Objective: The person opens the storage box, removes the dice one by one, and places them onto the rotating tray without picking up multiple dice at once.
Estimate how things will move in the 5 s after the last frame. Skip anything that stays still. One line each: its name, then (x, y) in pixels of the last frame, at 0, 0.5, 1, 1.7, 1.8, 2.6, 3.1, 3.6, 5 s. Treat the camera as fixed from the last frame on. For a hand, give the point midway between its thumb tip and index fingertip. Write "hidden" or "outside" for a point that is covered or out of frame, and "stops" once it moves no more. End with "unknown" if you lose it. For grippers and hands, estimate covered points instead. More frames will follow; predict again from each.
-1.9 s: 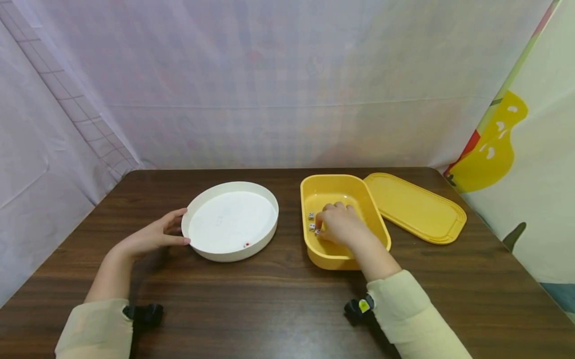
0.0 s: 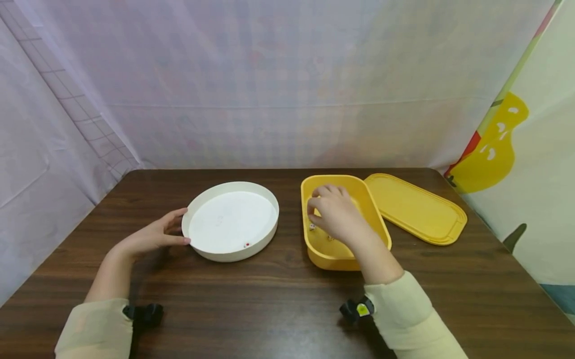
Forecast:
small white die: (330, 237) (330, 237) (330, 236) (331, 234) (331, 234) (324, 219) (316, 213) (301, 214) (261, 221)
right hand: (318, 216) (325, 224) (335, 229) (342, 232) (341, 231) (330, 221) (322, 215) (310, 215) (270, 220)

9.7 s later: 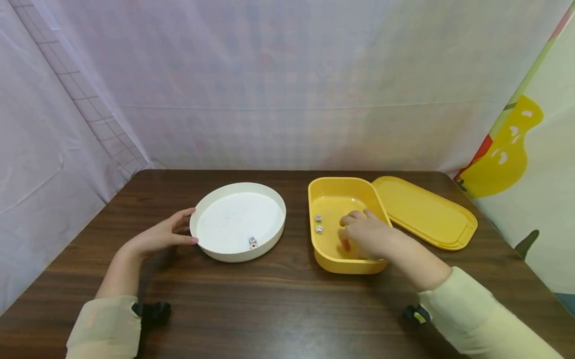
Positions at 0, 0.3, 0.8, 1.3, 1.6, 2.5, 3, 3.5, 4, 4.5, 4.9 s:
small white die: hidden hidden hidden hidden hidden hidden (344, 238) (337, 233) (329, 229) (321, 227) (306, 225)
right hand: (359, 248) (364, 248) (365, 250) (363, 252) (363, 249) (360, 241) (354, 235) (347, 232) (338, 229) (329, 228) (316, 226)

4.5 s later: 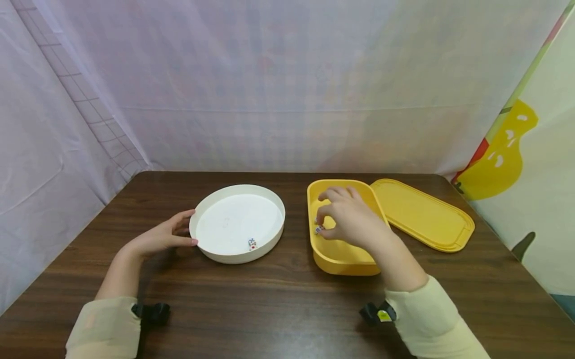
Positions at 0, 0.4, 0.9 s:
small white die: (320, 228) (305, 227) (285, 228)
right hand: (328, 230) (315, 227) (297, 228)

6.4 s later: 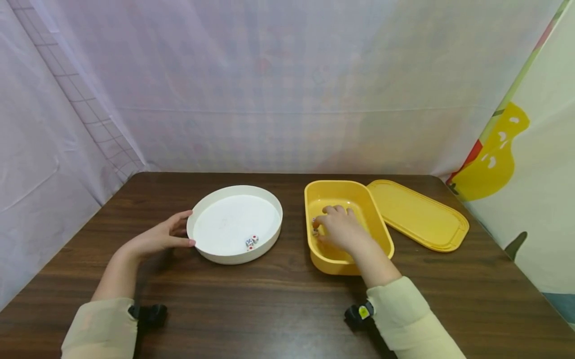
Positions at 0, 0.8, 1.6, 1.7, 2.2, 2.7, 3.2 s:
small white die: (315, 233) (316, 237) (317, 235) (317, 234) (317, 229) (313, 224) (307, 219)
right hand: (323, 233) (325, 238) (325, 235) (325, 234) (324, 228) (321, 224) (315, 219)

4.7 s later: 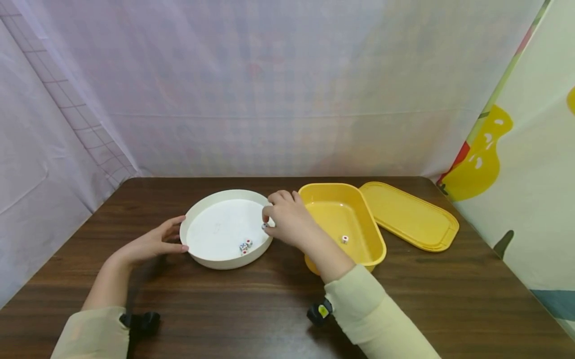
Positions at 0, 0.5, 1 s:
small white die: (264, 226) (260, 230) (261, 241)

